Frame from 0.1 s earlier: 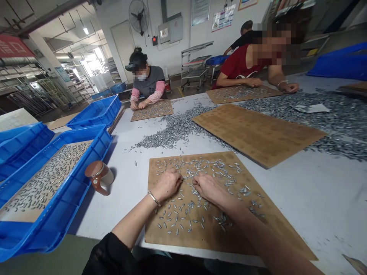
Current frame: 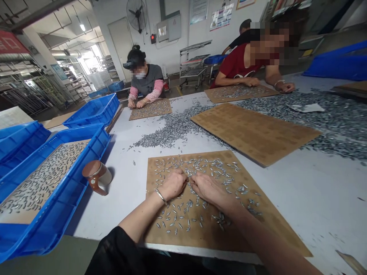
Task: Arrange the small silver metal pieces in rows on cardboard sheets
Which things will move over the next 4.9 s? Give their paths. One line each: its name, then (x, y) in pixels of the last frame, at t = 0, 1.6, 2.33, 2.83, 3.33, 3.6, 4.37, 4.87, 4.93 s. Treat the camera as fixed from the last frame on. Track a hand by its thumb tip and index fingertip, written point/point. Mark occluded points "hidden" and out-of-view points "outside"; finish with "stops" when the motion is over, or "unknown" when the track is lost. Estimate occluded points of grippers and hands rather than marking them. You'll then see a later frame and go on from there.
left hand: (184, 180)/(185, 185) (171, 187)/(173, 191) (185, 200)/(185, 206) (170, 207)/(170, 215) (190, 234)/(192, 240) (195, 228)/(196, 233) (156, 202)/(158, 211) (155, 197)/(158, 203) (155, 194)/(158, 200)
right hand: (194, 182)/(195, 187) (196, 200)/(199, 208) (196, 206)/(198, 214) (194, 199)/(195, 208) (196, 200)/(198, 208) (205, 202)/(207, 211) (182, 197)/(183, 204) (185, 189)/(187, 196) (192, 186)/(194, 193)

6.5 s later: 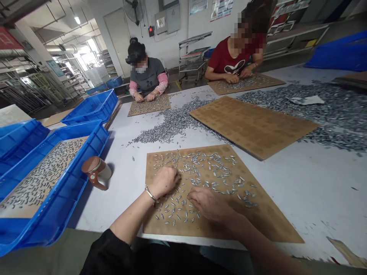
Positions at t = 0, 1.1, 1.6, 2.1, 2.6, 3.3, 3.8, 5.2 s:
small silver metal pieces: (194, 180) (191, 181) (189, 184) (187, 181) (186, 181) (187, 178) (190, 181) (192, 183)
left hand: (176, 176)/(177, 181) (154, 176)/(156, 181) (146, 176)/(149, 180) (147, 174)/(150, 179) (146, 166)/(148, 170) (152, 151)/(154, 153) (167, 157)/(168, 161) (168, 158)/(168, 163)
right hand: (191, 199)/(193, 207) (177, 181)/(177, 186) (168, 167)/(168, 171) (165, 169)/(166, 173) (181, 156)/(181, 160) (167, 154)/(167, 157) (194, 164)/(195, 167) (187, 176)/(187, 181)

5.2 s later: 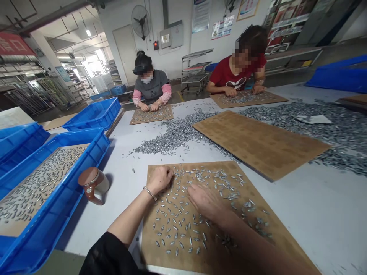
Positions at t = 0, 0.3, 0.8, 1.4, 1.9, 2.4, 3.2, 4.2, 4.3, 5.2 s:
left hand: (171, 173)/(172, 178) (160, 176)/(162, 181) (160, 185)/(161, 191) (170, 182)/(173, 186) (166, 179)/(168, 184) (160, 182)/(161, 187) (168, 189)/(170, 194) (193, 193)/(192, 199) (194, 193)/(193, 199) (190, 187)/(189, 193)
right hand: (191, 194)/(191, 200) (196, 195)/(197, 202) (193, 196)/(193, 204) (187, 179)/(188, 185) (178, 186)/(180, 191) (178, 188)/(178, 192) (201, 193)/(204, 202) (203, 195)/(203, 202) (202, 194)/(204, 202) (196, 204)/(196, 210)

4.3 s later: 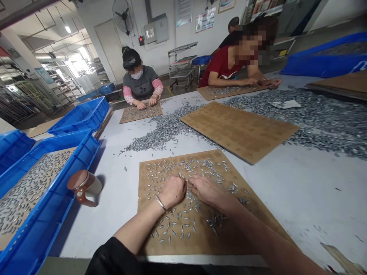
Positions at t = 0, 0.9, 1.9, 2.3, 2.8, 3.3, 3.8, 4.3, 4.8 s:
left hand: (183, 184)/(184, 190) (180, 179)/(179, 185) (150, 194)/(154, 198) (149, 197)/(153, 201) (186, 203)/(187, 209) (185, 195)/(185, 200) (184, 205)/(184, 212) (175, 219)/(178, 222) (156, 220)/(160, 220)
right hand: (191, 184)/(193, 191) (185, 194)/(186, 200) (183, 191)/(186, 199) (198, 200)/(202, 209) (203, 211)/(206, 219) (222, 224)/(223, 233) (216, 218)/(217, 227) (216, 217)/(215, 226) (206, 234)/(205, 244)

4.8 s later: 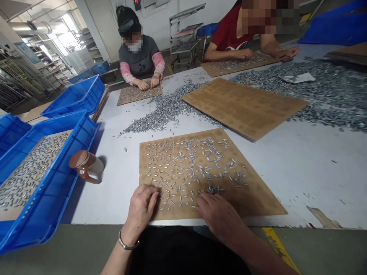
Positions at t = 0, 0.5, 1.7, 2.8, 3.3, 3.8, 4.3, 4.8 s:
left hand: (156, 192)/(159, 192) (167, 194)/(171, 194) (165, 195)/(169, 196) (163, 194)/(166, 196) (174, 194)/(178, 194) (167, 192)/(170, 193) stops
right hand: (202, 202)/(200, 210) (206, 189)/(206, 196) (200, 183)/(198, 189) (192, 173)/(195, 181) (207, 194)/(208, 202) (218, 189)/(217, 197) (210, 197)/(211, 205) (225, 188)/(216, 192)

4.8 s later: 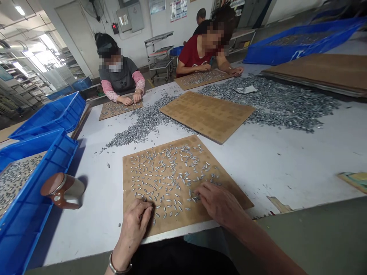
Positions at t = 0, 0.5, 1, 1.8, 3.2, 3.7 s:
left hand: (150, 208)/(153, 209) (154, 209)/(158, 209) (152, 208)/(155, 208) (152, 209)/(155, 210) (174, 189)/(175, 196) (161, 180)/(165, 185)
right hand: (203, 194)/(197, 199) (189, 200)/(191, 208) (193, 189)/(195, 195) (188, 194)/(190, 200) (181, 181)/(182, 187) (180, 181)/(183, 187)

